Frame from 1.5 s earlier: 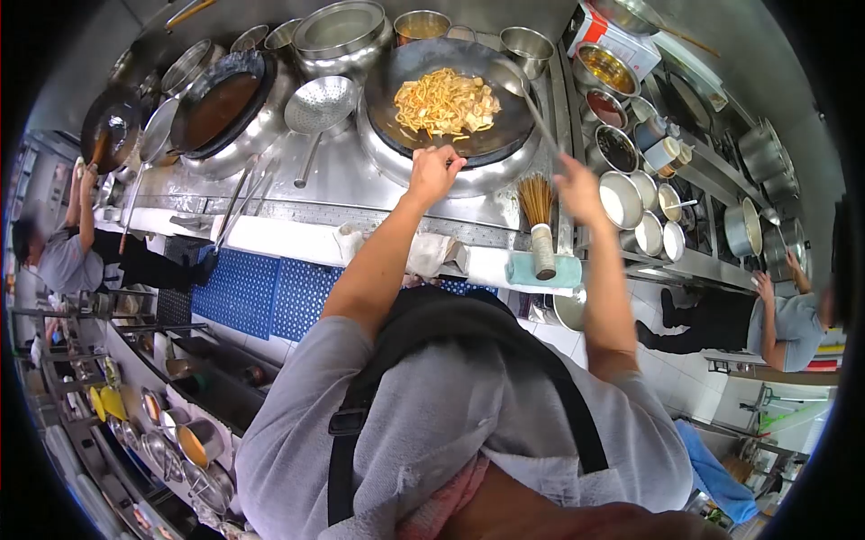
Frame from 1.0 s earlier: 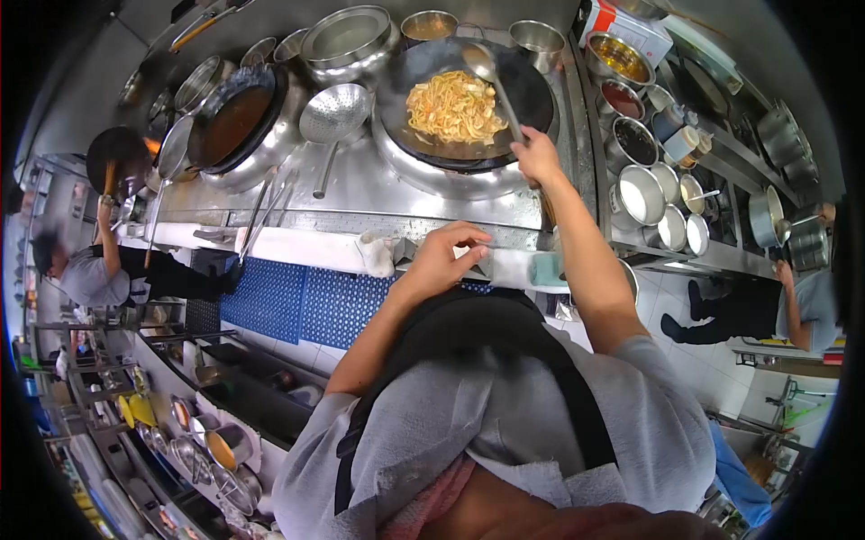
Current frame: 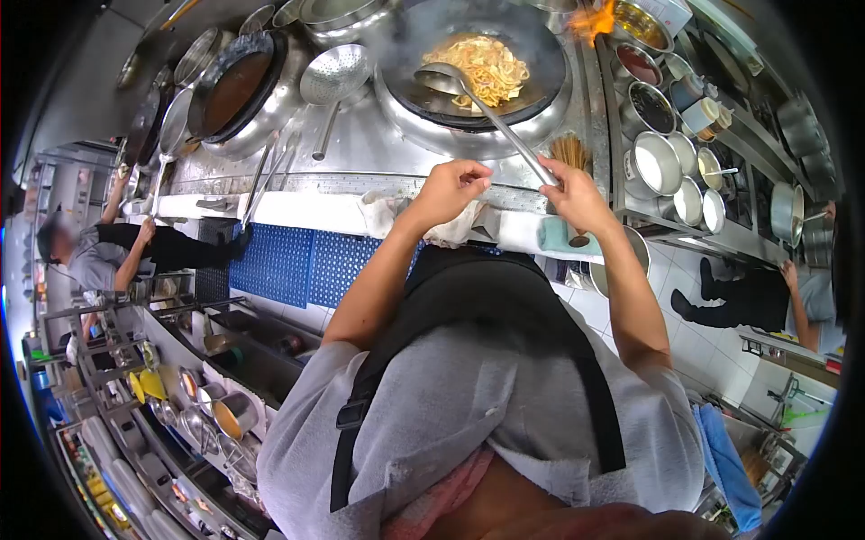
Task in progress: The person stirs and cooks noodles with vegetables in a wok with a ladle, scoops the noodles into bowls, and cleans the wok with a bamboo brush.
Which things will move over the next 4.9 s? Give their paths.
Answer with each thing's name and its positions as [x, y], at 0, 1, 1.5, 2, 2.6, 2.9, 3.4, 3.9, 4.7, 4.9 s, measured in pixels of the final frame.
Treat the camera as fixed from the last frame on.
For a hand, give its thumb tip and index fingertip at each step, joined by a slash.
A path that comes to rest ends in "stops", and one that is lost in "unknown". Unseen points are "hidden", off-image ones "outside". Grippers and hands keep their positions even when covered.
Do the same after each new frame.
long metal ladle with wooden grip: [496, 120] [527, 132] [534, 123] [576, 127] [538, 76] [484, 69] [543, 121] [548, 122] [556, 80] [514, 92]
left hand: [488, 183]/[489, 175] [492, 125]/[482, 130] [491, 127]/[484, 129] [484, 124]/[476, 124] [487, 124]/[477, 124] [486, 124]/[477, 124] [490, 116]/[480, 114] [484, 152]/[478, 151] [485, 125]/[476, 124] [484, 127]/[475, 126]
right hand: [546, 192]/[541, 162] [604, 200]/[595, 167] [600, 180]/[590, 144] [644, 195]/[637, 157] [546, 140]/[556, 115] [517, 116]/[510, 87] [620, 211]/[607, 171] [631, 210]/[615, 167] [567, 146]/[573, 121] [531, 154]/[539, 135]

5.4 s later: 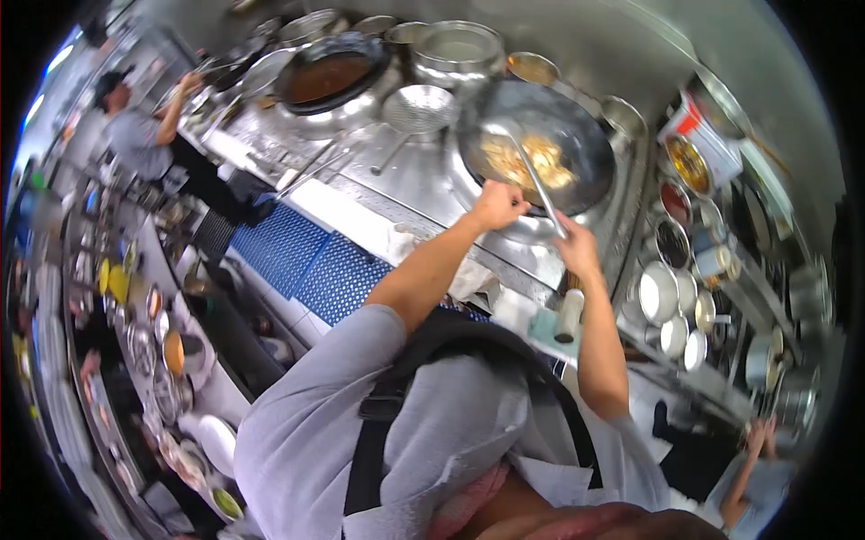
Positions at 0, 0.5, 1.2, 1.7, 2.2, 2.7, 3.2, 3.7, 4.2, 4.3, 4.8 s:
long metal ladle with wooden grip: [531, 173] [547, 183] [527, 211] [527, 211] [527, 211] [527, 211] [527, 211] [527, 211] [556, 180] [562, 191] [576, 215]
handful of green onion pieces: hidden hidden hidden hidden hidden hidden hidden [245, 534] [288, 218] [387, 155] [533, 151]
left hand: [527, 206]/[517, 203] [510, 262]/[508, 244] [259, 443]/[253, 441] outside outside outside outside outside [270, 223]/[266, 211] [371, 152]/[370, 142] [525, 124]/[530, 107]
right hand: [557, 243]/[558, 214] [546, 226]/[556, 201] [388, 375]/[373, 366] [344, 405]/[333, 402] [328, 429]/[319, 426] [330, 415]/[322, 413] [332, 418]/[323, 414] [361, 347]/[353, 334] [551, 242]/[564, 227] [549, 260]/[561, 248] [556, 282]/[559, 278]

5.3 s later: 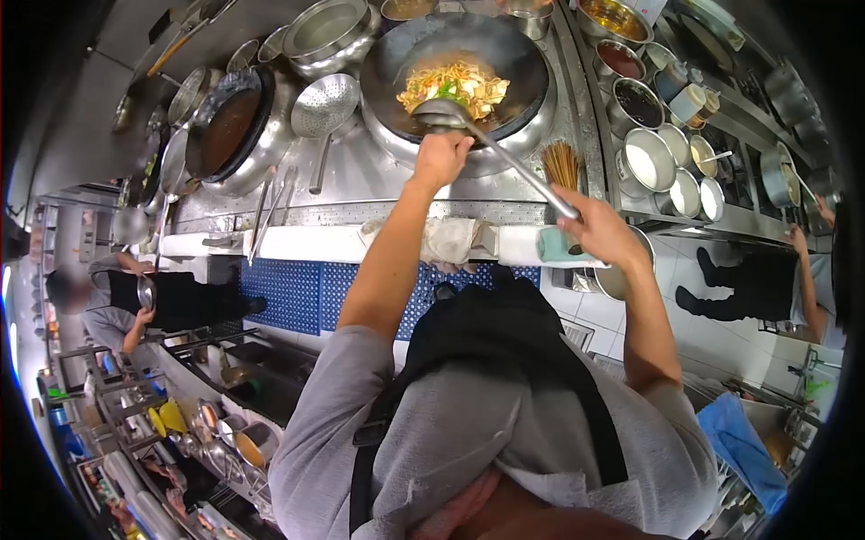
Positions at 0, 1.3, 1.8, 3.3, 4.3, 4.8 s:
black wok with noodles: [456, 80] [453, 105] [456, 77] [459, 71] stops
long metal ladle with wooden grip: [506, 155] [505, 120] [494, 147] [474, 115] stops
left hand: [471, 141]/[463, 147] [472, 197]/[464, 203] [470, 142]/[460, 143] [523, 270]/[508, 283] [744, 458]/[750, 455] [732, 476]/[719, 477]
right hand: [563, 223]/[558, 192] [564, 208]/[566, 172] [519, 231]/[528, 200] [608, 398]/[607, 396] [739, 504]/[745, 493] [724, 488]/[729, 478]

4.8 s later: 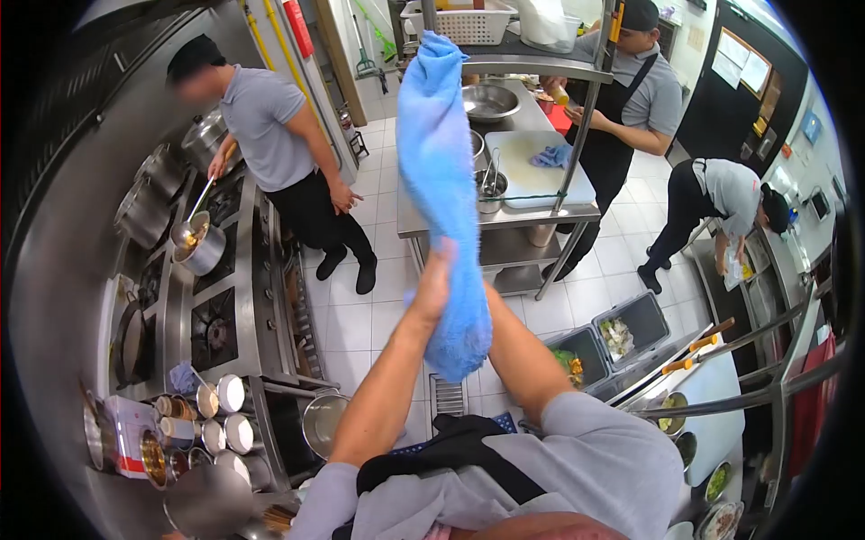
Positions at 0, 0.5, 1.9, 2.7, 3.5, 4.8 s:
left hand: [434, 241]/[454, 242] [388, 285]/[393, 276] outside outside outside outside
right hand: [457, 237]/[447, 224] [412, 253]/[403, 246] outside outside outside outside

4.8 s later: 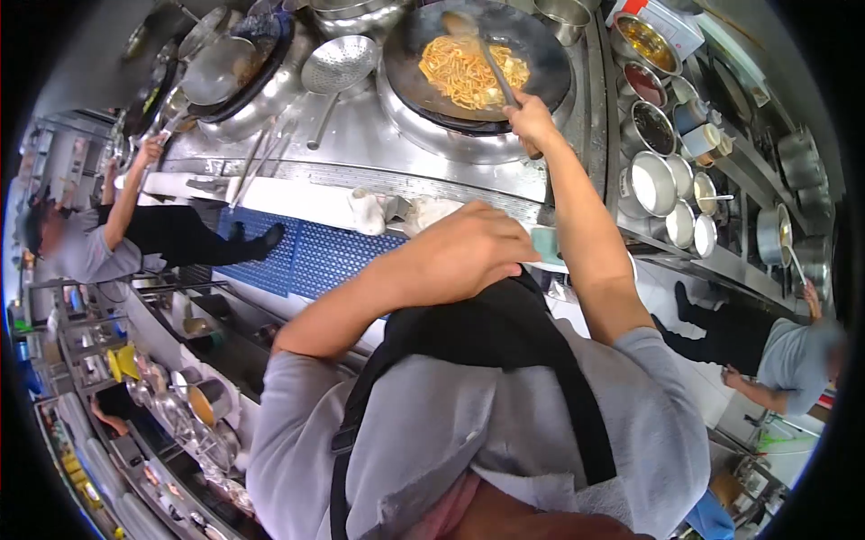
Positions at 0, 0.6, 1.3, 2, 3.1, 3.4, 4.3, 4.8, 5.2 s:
black wok with noodles: [476, 66] [477, 68] [462, 88] [474, 67] [452, 123] [452, 123] hidden hidden hidden
long metal ladle with wooden grip: [496, 72] [517, 144] [535, 119] [550, 83] [477, 173] hidden hidden hidden hidden
white bowl: hidden hidden hidden hidden [281, 475] [281, 475] [291, 485] [337, 512] [335, 517]
left hand: [520, 275]/[534, 258] [471, 126]/[462, 126] [468, 182]/[466, 183] [471, 131]/[467, 131] [393, 402]/[386, 397] [368, 453]/[360, 448] [395, 490]/[392, 490] [399, 489]/[395, 489] [404, 493]/[397, 492]
right hand: [504, 110]/[508, 91] [568, 225]/[563, 185] [584, 203]/[579, 160] [573, 175]/[580, 135] [426, 286]/[418, 282] [444, 281]/[446, 273] [314, 479]/[314, 483] [349, 499]/[344, 504] [173, 537]/[157, 538]

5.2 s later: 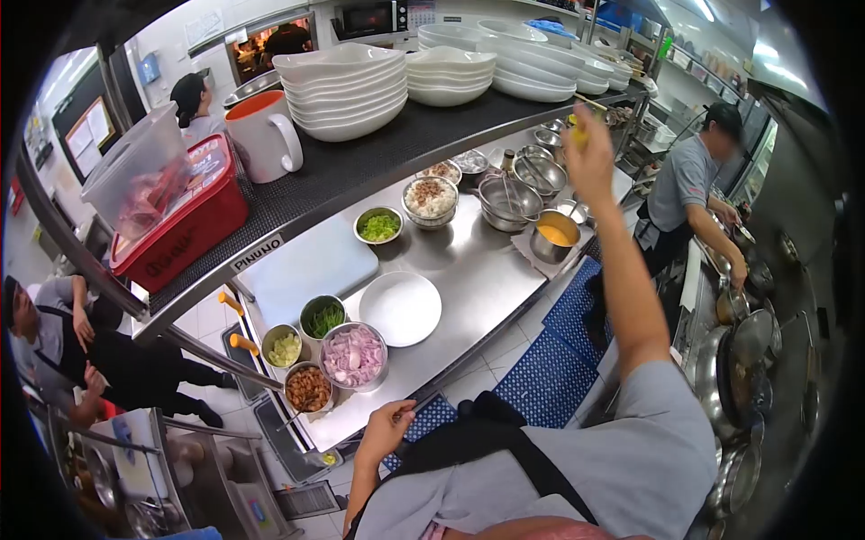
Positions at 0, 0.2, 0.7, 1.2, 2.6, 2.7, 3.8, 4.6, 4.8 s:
white bowl: [535, 54] [535, 54] [583, 42] [534, 245] [476, 266] stops
white bowl: hidden hidden hidden hidden hidden hidden hidden [626, 118] [557, 198]
left hand: [414, 415]/[412, 403] [421, 406]/[420, 396] [441, 340]/[430, 319] [436, 344]/[431, 325] [454, 336]/[446, 327] [449, 342]/[442, 336] [424, 335]/[423, 332] [433, 328]/[430, 328] [434, 329]/[430, 328]
right hand: [566, 131]/[578, 107] [564, 61]/[567, 36] [603, 60]/[604, 34] [563, 256]/[560, 233] [657, 104]/[655, 82] [673, 139]/[676, 110] [556, 85]/[559, 64] [687, 146]/[690, 131] [603, 216]/[592, 197]

